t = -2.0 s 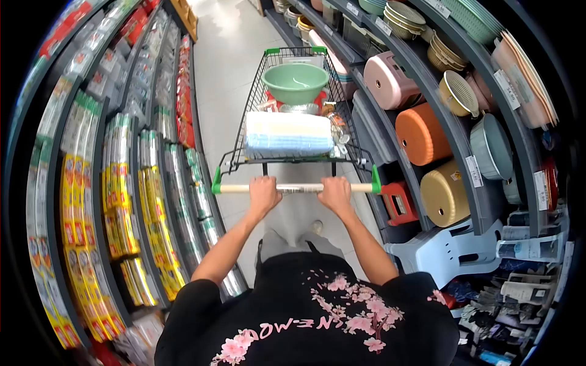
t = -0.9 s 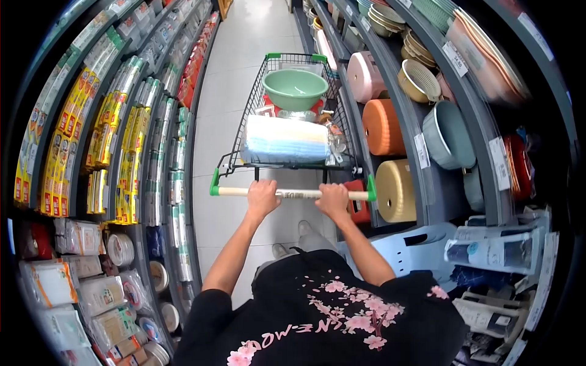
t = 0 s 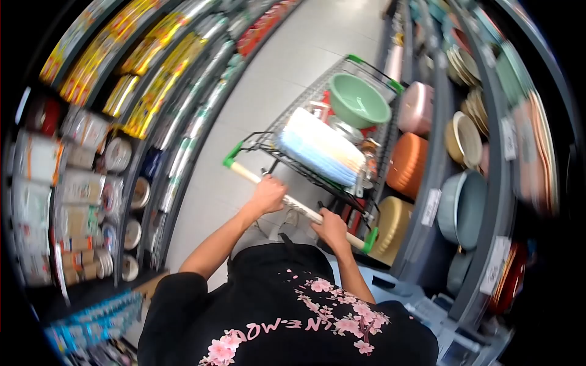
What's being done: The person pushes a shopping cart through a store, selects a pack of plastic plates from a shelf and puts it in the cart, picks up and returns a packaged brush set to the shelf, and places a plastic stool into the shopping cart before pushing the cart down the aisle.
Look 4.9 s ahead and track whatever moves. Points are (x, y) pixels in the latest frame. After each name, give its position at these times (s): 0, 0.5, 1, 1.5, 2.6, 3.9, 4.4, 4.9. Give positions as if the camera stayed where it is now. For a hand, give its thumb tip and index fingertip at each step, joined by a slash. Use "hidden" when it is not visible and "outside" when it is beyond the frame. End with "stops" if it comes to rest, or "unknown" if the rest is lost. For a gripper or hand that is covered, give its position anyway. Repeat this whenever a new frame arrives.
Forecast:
black wire shopping cart with green corners: (328, 142) (332, 125) stops
pack of plastic plates with blue label: (110, 238) (110, 238) (110, 238) (110, 238) (110, 238) (111, 241) (108, 247) (100, 261)
left hand: (281, 200)/(282, 196) (238, 233)/(235, 222) (155, 284)/(144, 265) (120, 273)/(115, 256) (88, 260)/(93, 256) (105, 252)/(108, 255) (106, 261)/(107, 262) (101, 281)/(100, 282)
right hand: (314, 223)/(322, 218) (232, 219)/(235, 209) (146, 286)/(137, 264) (118, 273)/(115, 251) (88, 257)/(91, 255) (109, 237)/(110, 228) (106, 242)/(107, 235) (96, 255)/(97, 250)

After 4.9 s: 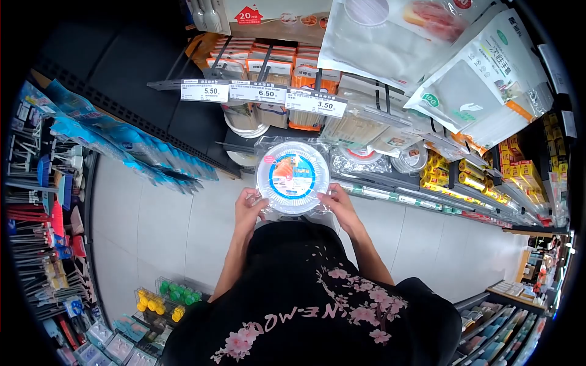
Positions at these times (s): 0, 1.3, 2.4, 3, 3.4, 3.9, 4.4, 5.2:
pack of plastic plates with blue label: (293, 177) (397, 184) (430, 211) (447, 228) stops
left hand: (269, 201)/(262, 194) (345, 197)/(334, 192) (364, 239)/(354, 223) (375, 255)/(364, 240) (368, 260)/(358, 237) (372, 258)/(361, 237) (373, 261)/(364, 238) (378, 261)/(374, 240)
right hand: (321, 196)/(324, 188) (438, 200)/(430, 175) (453, 236)/(456, 204) (462, 255)/(469, 223) (462, 253)/(465, 219) (463, 253)/(466, 221) (462, 252)/(465, 221) (466, 242)/(466, 216)

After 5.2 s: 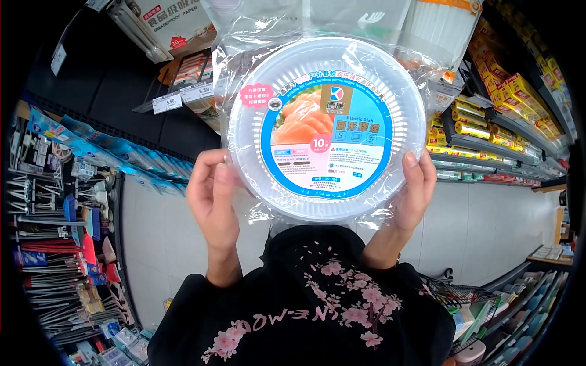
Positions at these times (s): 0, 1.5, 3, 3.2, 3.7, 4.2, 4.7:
pack of plastic plates with blue label: (327, 132) (333, 142) (303, 158) (299, 159) (299, 157) (293, 147) (288, 139)
left hand: (225, 168)/(238, 158) (234, 184)/(245, 172) (214, 198)/(227, 190) (207, 200)/(220, 189) (204, 199)/(222, 192) (205, 186)/(220, 181) (215, 170)/(225, 165)
right hand: (411, 158)/(402, 127) (420, 158)/(404, 132) (400, 166)/(382, 141) (397, 165)/(379, 142) (398, 162)/(380, 138) (387, 153)/(369, 132) (366, 139)/(355, 121)

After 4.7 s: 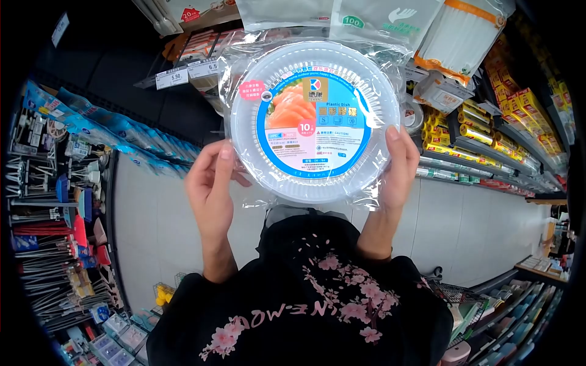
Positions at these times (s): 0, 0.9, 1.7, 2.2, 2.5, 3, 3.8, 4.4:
pack of plastic plates with blue label: (312, 123) (259, 151) (286, 157) (290, 165) (294, 170) (305, 179) (417, 281) (456, 342)
left hand: (229, 150)/(239, 145) (290, 184)/(263, 135) (194, 139)/(228, 116) (216, 139)/(234, 122) (235, 139)/(245, 126) (246, 147)/(253, 132) (387, 254)/(388, 225) (474, 307)/(474, 302)
right hand: (392, 131)/(380, 112) (279, 209)/(290, 162) (364, 170)/(379, 138) (365, 204)/(399, 174) (352, 211)/(381, 186) (362, 223)/(388, 202) (438, 310)/(450, 293) outside/(465, 342)

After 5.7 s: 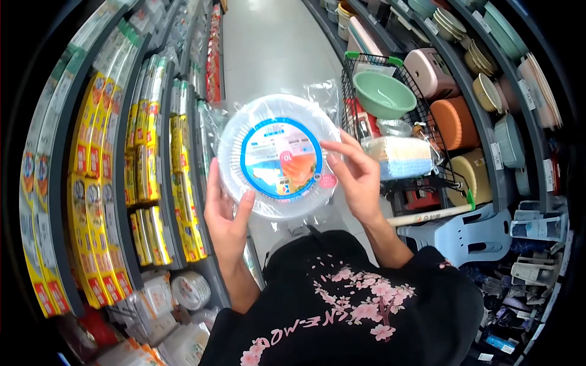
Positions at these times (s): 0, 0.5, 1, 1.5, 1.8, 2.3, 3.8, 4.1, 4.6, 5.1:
pack of plastic plates with blue label: (279, 157) (354, 75) (382, 75) (383, 88) (381, 94) (378, 98) (370, 76) (370, 76) hidden hidden
left hand: (256, 193)/(217, 159) (340, 67)/(326, 52) (379, 66)/(364, 52) (378, 81)/(373, 79) (377, 86)/(375, 83) (374, 91)/(374, 93) (302, 100)/(328, 148) (250, 127)/(263, 192) (292, 216)/(292, 286) unknown
right hand: (332, 161)/(325, 145) (382, 88)/(382, 81) (402, 87)/(404, 83) (395, 88)/(400, 86) (386, 94)/(392, 94) (374, 94)/(382, 97) (302, 100)/(319, 151) (247, 123)/(253, 194) (290, 214)/(277, 283) unknown

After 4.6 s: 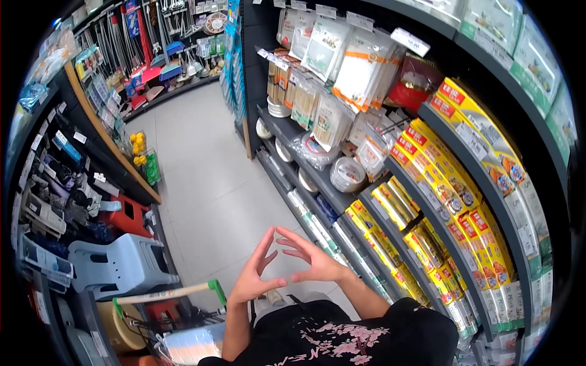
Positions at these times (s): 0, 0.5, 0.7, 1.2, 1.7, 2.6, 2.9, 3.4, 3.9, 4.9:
packaged white silicone brush set: (281, 27) (281, 27) (281, 27) (281, 27) (281, 27) (281, 27) (281, 27) (281, 23) (266, 20) (245, 32)

